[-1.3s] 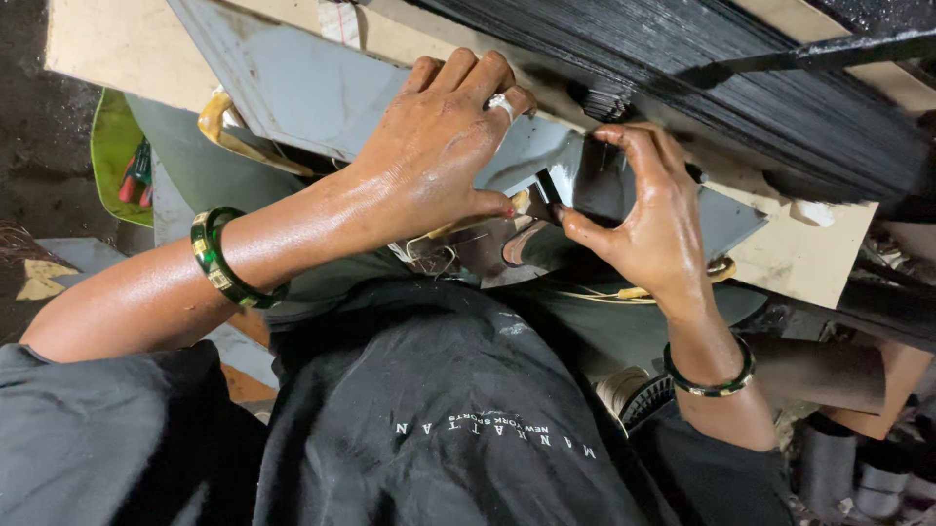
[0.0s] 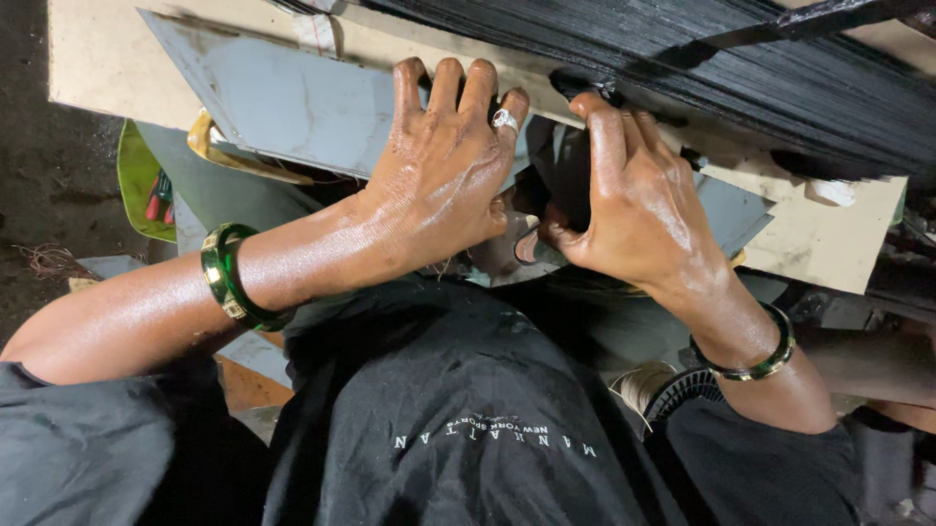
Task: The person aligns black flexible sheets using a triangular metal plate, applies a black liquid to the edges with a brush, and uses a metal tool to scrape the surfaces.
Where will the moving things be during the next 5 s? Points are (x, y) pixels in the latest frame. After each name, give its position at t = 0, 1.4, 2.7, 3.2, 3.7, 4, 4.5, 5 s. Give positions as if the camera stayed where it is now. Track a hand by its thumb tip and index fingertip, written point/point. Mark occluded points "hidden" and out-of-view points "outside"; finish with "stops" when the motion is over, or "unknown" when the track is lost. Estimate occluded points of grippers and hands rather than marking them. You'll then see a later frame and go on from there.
thin grey metal sheet with angled ends: (366, 124) (365, 138) (461, 55) (475, 37) (480, 57) (485, 59) hidden hidden
knife-like metal tool with wrapped handle: (819, 20) (819, 20) (819, 20) (819, 20) (819, 20) (819, 20) (819, 20) (835, 81)
left hand: (491, 201)/(508, 91) (507, 214)/(506, 102) unknown
right hand: (549, 212)/(585, 100) (559, 221)/(598, 138) (635, 189)/(662, 177) (670, 198)/(689, 172) (652, 169)/(678, 148) (663, 148)/(701, 133) (668, 134)/(707, 131) (779, 96)/(816, 71)

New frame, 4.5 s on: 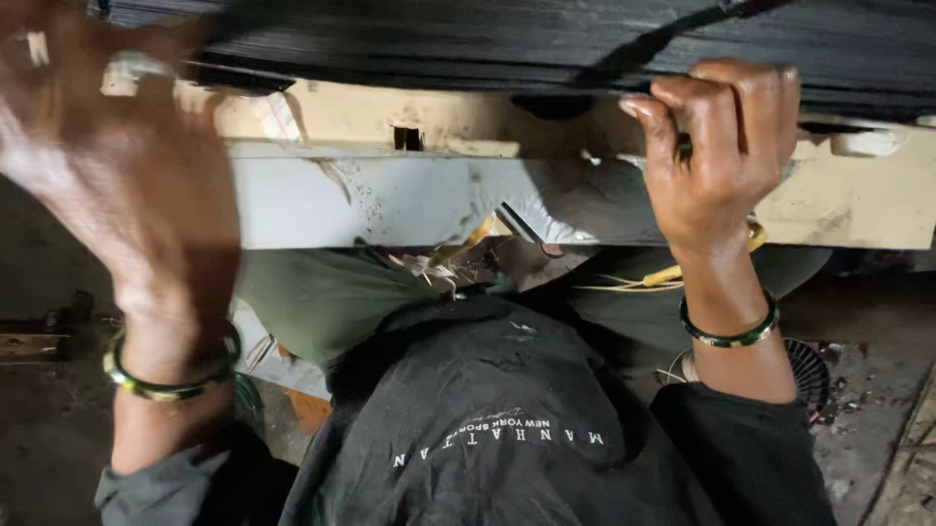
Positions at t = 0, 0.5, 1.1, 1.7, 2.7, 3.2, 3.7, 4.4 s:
knife-like metal tool with wrapped handle: (749, 7) (771, 54) (793, 101) (750, 129) outside outside stops
left hand: (227, 95)/(199, 38) (541, 47)/(558, 6) (547, 23)/(557, 3) (561, 23)/(568, 12) (501, 78)/outside (424, 75)/outside (361, 65)/(467, 8) (447, 171)/(488, 63)
right hand: (622, 105)/(667, 91) (757, 25)/outside (762, 127)/(803, 114) (760, 170)/(729, 149) unknown

